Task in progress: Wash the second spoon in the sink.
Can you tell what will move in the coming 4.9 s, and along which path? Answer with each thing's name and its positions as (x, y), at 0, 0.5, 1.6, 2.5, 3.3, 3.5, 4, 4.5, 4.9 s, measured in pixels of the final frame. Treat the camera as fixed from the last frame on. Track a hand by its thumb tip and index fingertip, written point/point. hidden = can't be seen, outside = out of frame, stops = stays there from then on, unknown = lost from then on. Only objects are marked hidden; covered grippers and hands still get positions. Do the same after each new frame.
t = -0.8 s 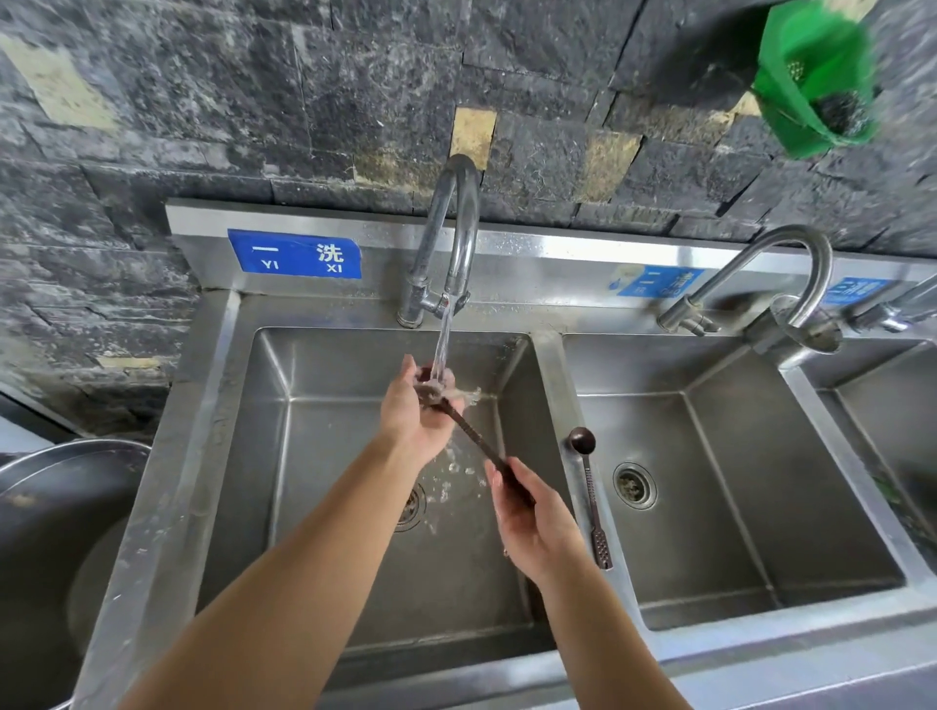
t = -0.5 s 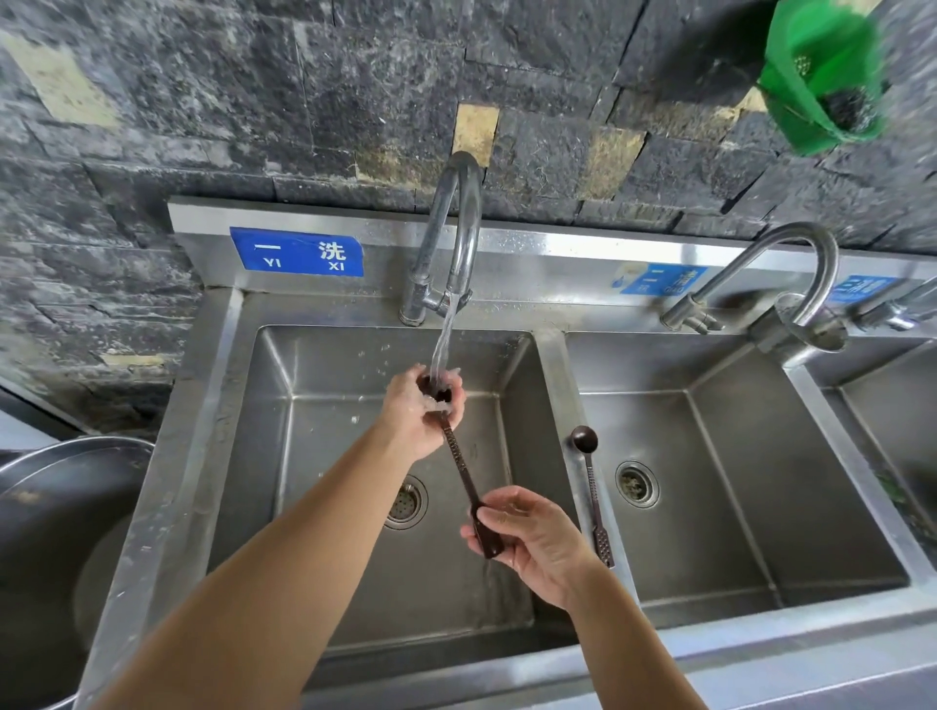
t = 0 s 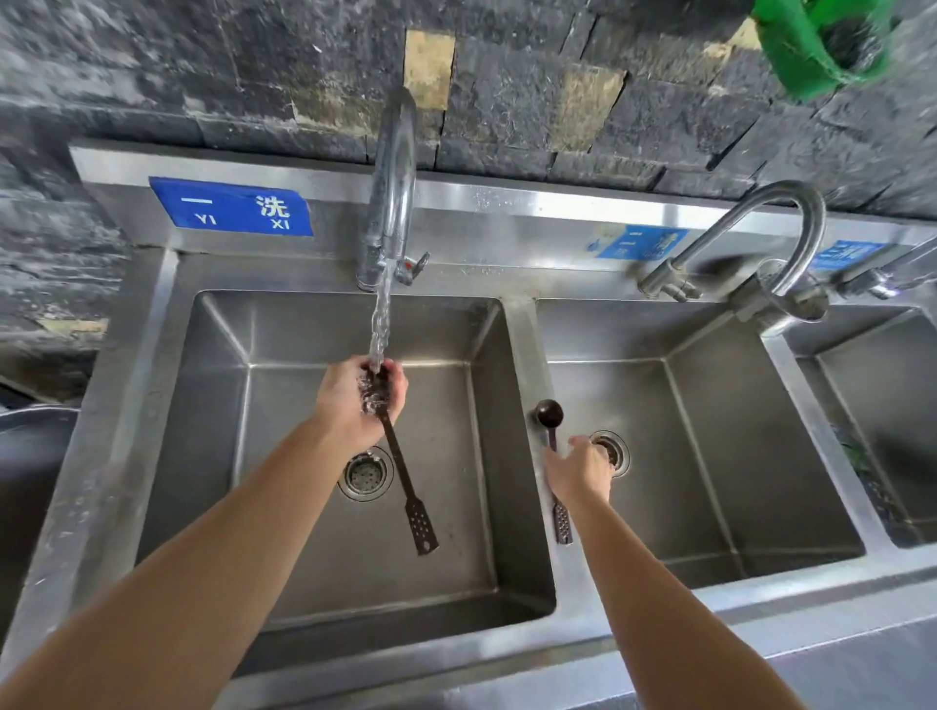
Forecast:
dark brown long-handled spoon: (400, 463) (398, 456) (380, 445) (402, 444) (417, 407) (371, 417) (323, 427) (393, 444) (394, 478)
dark brown long-handled spoon: (555, 471) (493, 459) (394, 437) (411, 436) (417, 405) (375, 416) (340, 456) (456, 451) (518, 491)
chrome faucet handle: (414, 268) (414, 268) (414, 268) (403, 259) hidden hidden hidden hidden (436, 292)
left hand: (385, 362)/(389, 365) (374, 357)/(380, 362) (386, 330)/(399, 344) (364, 343)/(385, 343) (414, 357)/(432, 358) (384, 386)/(409, 375) (333, 389)/(354, 382) (409, 399)/(413, 390) (403, 467)/(412, 440)
right hand: (540, 429)/(563, 451) (481, 441)/(485, 451) (378, 384)/(349, 424) (377, 229)/(375, 247) (417, 387)/(410, 429) (384, 401)/(360, 430) (332, 460)/(313, 443) (406, 445)/(401, 452) (482, 459)/(458, 493)

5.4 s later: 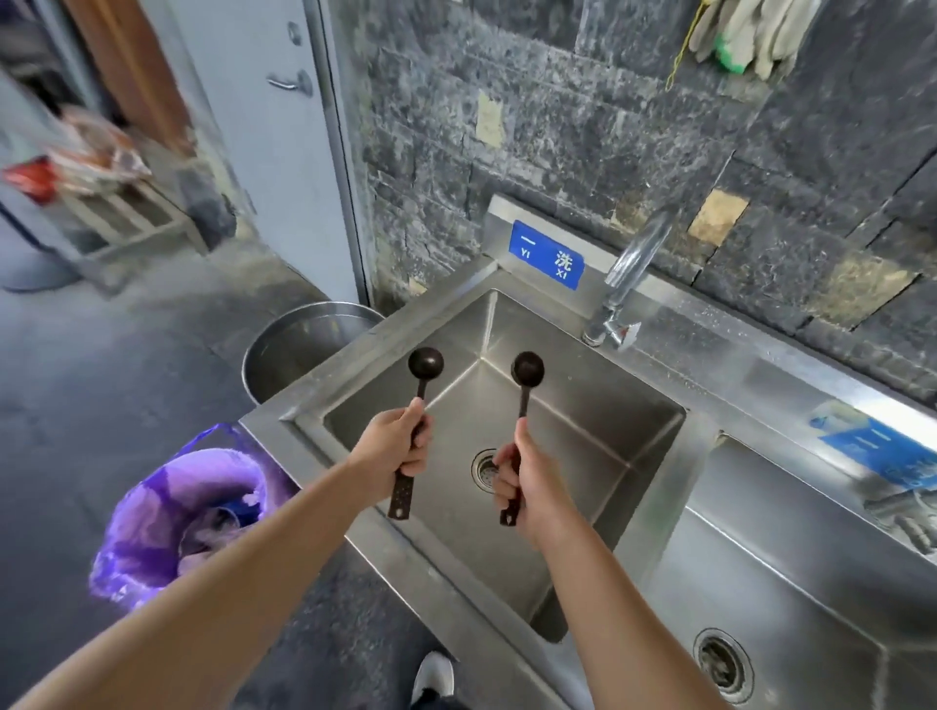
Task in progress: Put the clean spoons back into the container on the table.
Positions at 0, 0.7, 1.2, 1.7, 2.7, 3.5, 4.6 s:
dark brown long-handled spoon: (413, 433) outside outside hidden hidden hidden hidden
dark brown long-handled spoon: (518, 439) outside outside hidden hidden hidden hidden
left hand: (422, 401)/(428, 427) outside outside unknown
right hand: (516, 422)/(497, 459) outside outside unknown

